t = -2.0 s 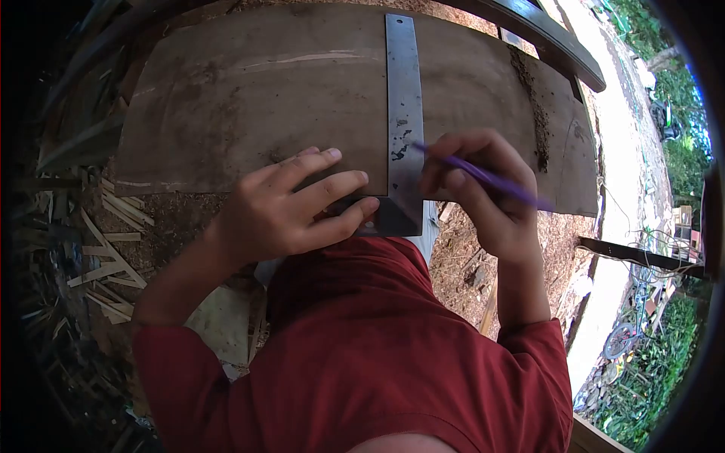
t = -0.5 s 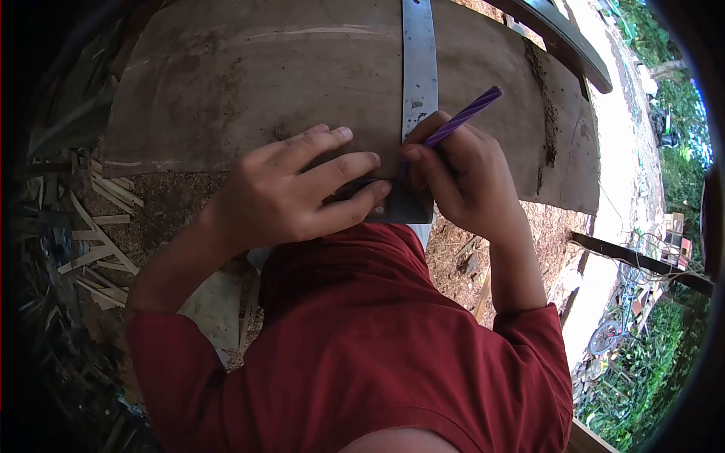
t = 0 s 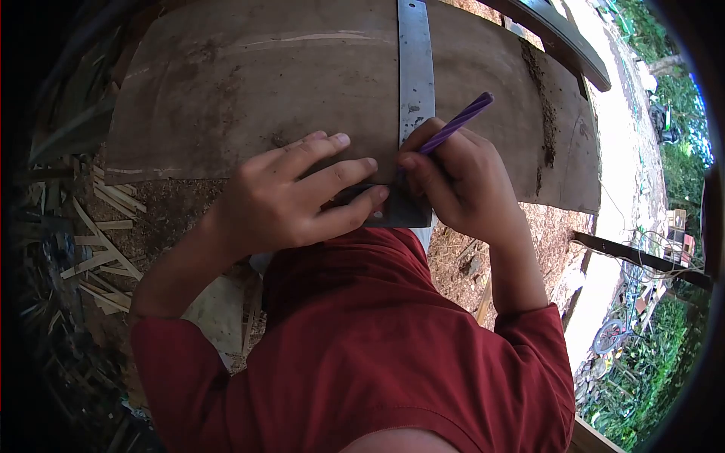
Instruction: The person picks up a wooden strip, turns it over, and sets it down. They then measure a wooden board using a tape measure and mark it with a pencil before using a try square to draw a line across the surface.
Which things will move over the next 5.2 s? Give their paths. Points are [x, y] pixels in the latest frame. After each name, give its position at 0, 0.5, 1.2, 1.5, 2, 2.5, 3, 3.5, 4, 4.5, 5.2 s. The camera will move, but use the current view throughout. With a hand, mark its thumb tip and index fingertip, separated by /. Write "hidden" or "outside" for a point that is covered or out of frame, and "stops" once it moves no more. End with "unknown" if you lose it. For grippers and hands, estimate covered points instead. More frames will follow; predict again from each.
purple striped pen: [446, 131] [437, 82] [438, 99] [438, 110] [433, 74] [431, 52] [425, 34] [474, 21] [460, 150] [447, 157] [447, 160]
metal try square with black handle: [416, 113] [415, 153] [415, 164] [416, 169] [417, 149] [419, 138] [419, 135] [419, 133] [417, 137] stops
left hand: [351, 198]/[373, 195] [354, 200]/[373, 195] [356, 199]/[375, 195] [355, 198]/[374, 192] [356, 199]/[373, 193] [360, 203]/[375, 193] [359, 199]/[375, 194] [358, 198]/[373, 195] [356, 199]/[372, 194] [361, 204]/[376, 194] [361, 226]/[373, 196]
right hand: [410, 155]/[411, 158] [406, 112]/[410, 109] [403, 127]/[409, 120] [405, 138]/[410, 127] [409, 93]/[412, 94] [407, 71]/[413, 73] [405, 57]/[409, 59] [440, 21]/[430, 24] [422, 226]/[431, 129] [413, 221]/[424, 144] [411, 223]/[427, 140]

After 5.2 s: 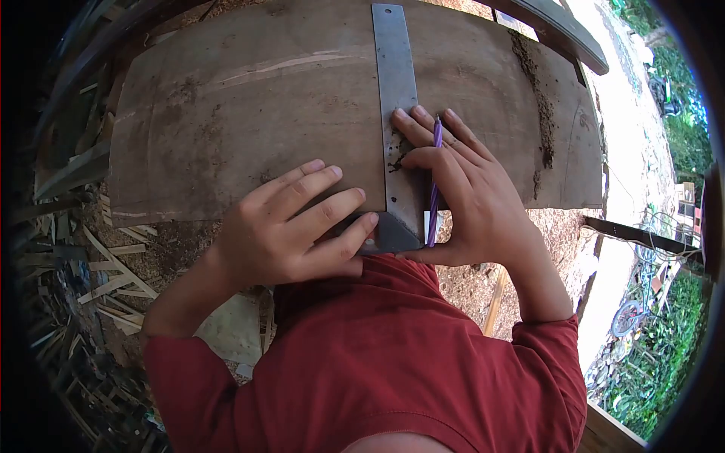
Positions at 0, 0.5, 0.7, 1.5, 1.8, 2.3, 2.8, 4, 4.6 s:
purple striped pen: [435, 181] [435, 182] [435, 183] [447, 173] [515, 132] [444, 126] [429, 135] [425, 109] [424, 105]
metal try square with black handle: [400, 163] [403, 163] [402, 162] [404, 160] [402, 161] [401, 172] [402, 178] [401, 167] [401, 167]
left hand: [354, 253]/[362, 226] [361, 242]/[379, 226] [362, 238]/[383, 224] [369, 240]/[378, 221] stops

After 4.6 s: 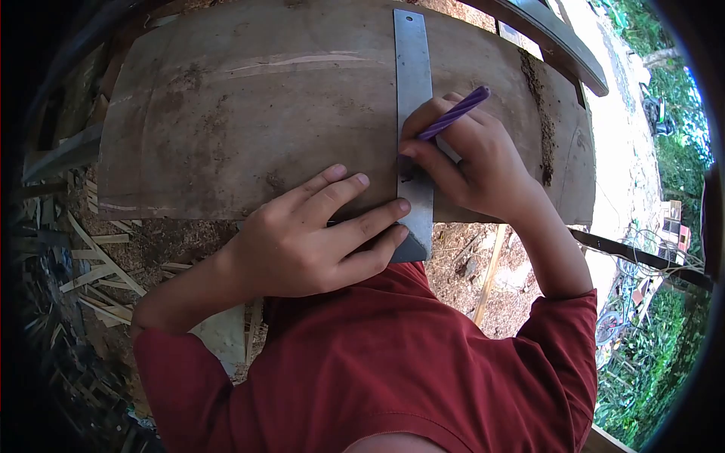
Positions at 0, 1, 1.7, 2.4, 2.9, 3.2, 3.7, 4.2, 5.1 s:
purple striped pen: [445, 120] [449, 93] [442, 77] [437, 54] [435, 62] [433, 55] [427, 33] [432, 14] [430, 4]
right hand: [410, 145]/[411, 137] [410, 122]/[415, 113] [409, 102]/[414, 96] [408, 79]/[413, 76] [405, 80]/[410, 73] [404, 74]/[408, 69] [402, 56]/[405, 53] [405, 39]/[409, 36] [404, 22]/[408, 19]

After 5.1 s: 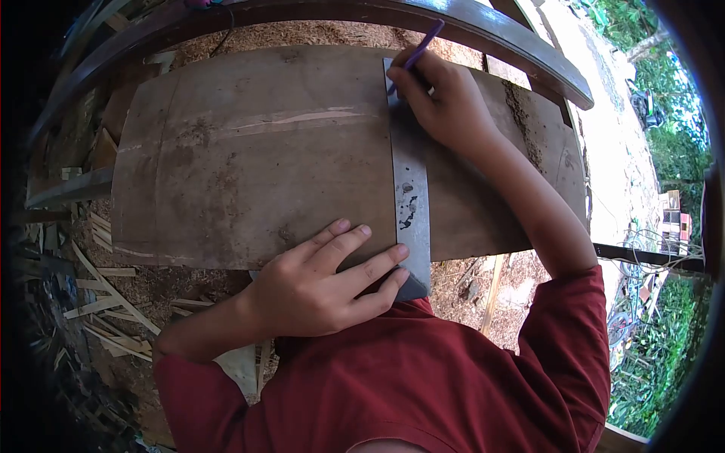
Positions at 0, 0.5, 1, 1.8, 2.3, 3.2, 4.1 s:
purple striped pen: [417, 55] [412, 57] [413, 53] [410, 32] [413, 38] [413, 42] [403, 21]
right hand: [394, 77]/[397, 72] [389, 73]/[395, 71] [389, 70]/[394, 67] [386, 49]/[394, 44] [389, 55]/[395, 50] [390, 62]/[395, 59] [383, 36]/[390, 32]

